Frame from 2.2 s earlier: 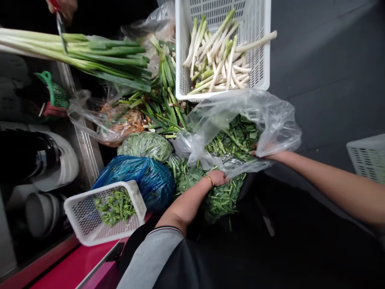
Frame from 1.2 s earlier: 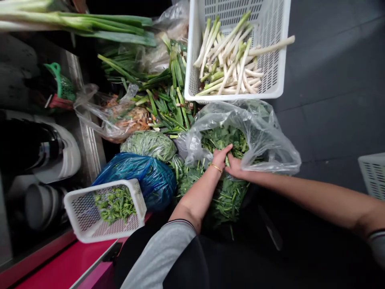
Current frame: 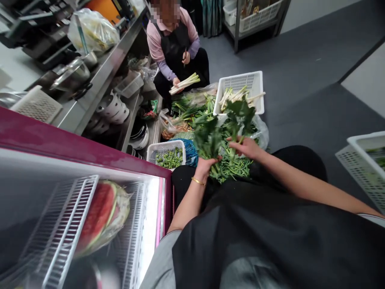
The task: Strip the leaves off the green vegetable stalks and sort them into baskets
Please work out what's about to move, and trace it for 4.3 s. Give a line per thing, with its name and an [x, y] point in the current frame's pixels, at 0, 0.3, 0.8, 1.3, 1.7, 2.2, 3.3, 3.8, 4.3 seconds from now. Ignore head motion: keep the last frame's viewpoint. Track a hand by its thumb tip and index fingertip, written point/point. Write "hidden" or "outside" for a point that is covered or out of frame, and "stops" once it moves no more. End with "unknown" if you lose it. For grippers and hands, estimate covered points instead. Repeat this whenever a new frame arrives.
bunch of leafy green stalks: [208, 140] [205, 143] [210, 146] [204, 149] [196, 140] [205, 148] [209, 143] [218, 145] [238, 141]
leafy green stalk: [238, 124] [258, 118] [232, 124] [226, 139] [214, 134] [227, 147] [226, 152] [233, 154] hidden
left hand: [219, 160]/[216, 155] [219, 157]/[219, 152] [223, 155]/[224, 155] [216, 163]/[222, 165] [220, 155]/[216, 151] [221, 158]/[225, 157] [224, 161]/[227, 160] [226, 159]/[231, 162] [247, 156]/[247, 155]
right hand: [232, 145]/[232, 145] [238, 140]/[238, 142] [227, 137]/[232, 141] unknown

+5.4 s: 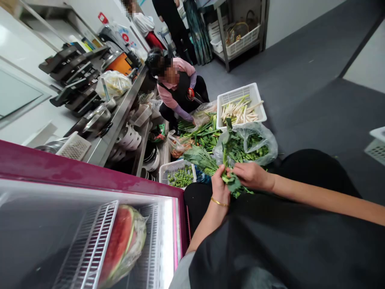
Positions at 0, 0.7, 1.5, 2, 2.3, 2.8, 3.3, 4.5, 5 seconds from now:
bunch of leafy green stalks: [214, 163] [208, 157] [207, 158] [232, 153] [236, 150] [221, 158] [210, 157] [219, 157] [223, 160]
leafy green stalk: [226, 149] [229, 157] [231, 169] [256, 152] hidden hidden hidden hidden hidden
leafy green stalk: hidden hidden hidden hidden hidden [234, 145] [223, 152] [229, 155] [234, 160]
left hand: [224, 164]/[225, 168] [229, 166]/[228, 167] [230, 169]/[227, 169] [246, 171]/[245, 166] [245, 171]/[253, 162] [236, 168]/[236, 167] [228, 167]/[223, 164] [239, 167]/[236, 166] [233, 167]/[237, 170]
right hand: [235, 174]/[237, 175] [235, 164]/[239, 170] [235, 173]/[236, 174] [257, 151]/[254, 155] unknown

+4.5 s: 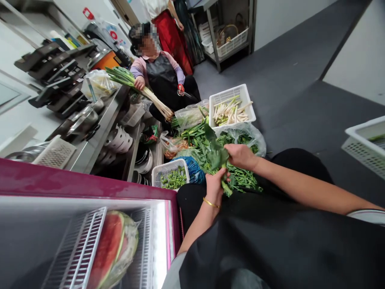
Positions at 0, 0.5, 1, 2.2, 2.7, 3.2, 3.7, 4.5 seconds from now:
bunch of leafy green stalks: [209, 159] [213, 162] [206, 165] [216, 168] [226, 160] [232, 153] [218, 156] [206, 160]
leafy green stalk: [219, 157] [223, 162] [217, 163] [229, 168] [246, 160] hidden hidden hidden
left hand: [228, 168]/[225, 168] [223, 169]/[226, 171] [216, 170]/[216, 168] [227, 172]/[229, 173] [241, 173]/[238, 170] [226, 151]/[242, 157] [222, 168]/[223, 171] [217, 166]/[213, 166]
right hand: [226, 154]/[227, 156] [232, 164]/[233, 164] unknown

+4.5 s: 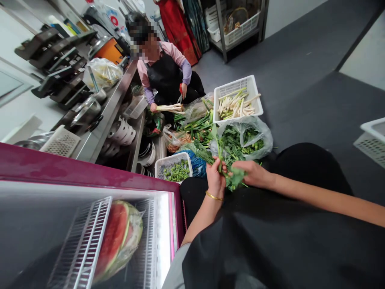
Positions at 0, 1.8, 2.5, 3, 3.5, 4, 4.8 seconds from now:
bunch of leafy green stalks: [209, 153] [250, 144] [222, 157] [216, 149] [221, 162] [227, 155] [228, 161]
leafy green stalk: [220, 151] [318, 124] hidden hidden hidden hidden hidden
left hand: [221, 158]/[216, 159] [250, 155]/[253, 153] [221, 154]/[221, 159] unknown
right hand: [229, 173]/[230, 174] [289, 129]/[285, 138] [224, 175]/[229, 177] [222, 169]/[228, 171] [228, 176]/[229, 175] [228, 160]/[231, 166] [232, 163]/[237, 167]

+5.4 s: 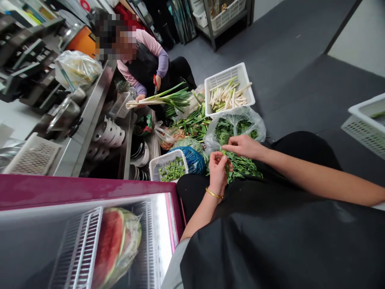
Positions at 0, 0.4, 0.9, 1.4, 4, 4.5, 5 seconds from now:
left hand: [226, 156]/[221, 156] [227, 155]/[220, 156] [232, 156]/[223, 156] [226, 155]/[224, 156] [234, 145]/[230, 147] [221, 141]/[220, 142] [222, 144]/[221, 144]
right hand: [223, 150]/[232, 156] [226, 156]/[234, 161] [224, 147]/[235, 154] [226, 145]/[235, 151] [235, 134]/[237, 136] [231, 142]/[233, 139] [230, 146]/[234, 142]

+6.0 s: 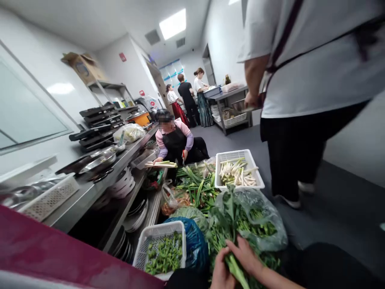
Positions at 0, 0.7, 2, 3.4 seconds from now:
bunch of leafy green stalks: [229, 233] [244, 251] [207, 244] [209, 233]
left hand: [227, 247]/[230, 250] [264, 286]/[256, 263] [224, 261]/[222, 263] [232, 269]/[227, 268]
right hand: [228, 238]/[228, 235] [254, 253]/[255, 260] [226, 272]/[223, 273] [230, 246]/[238, 252]

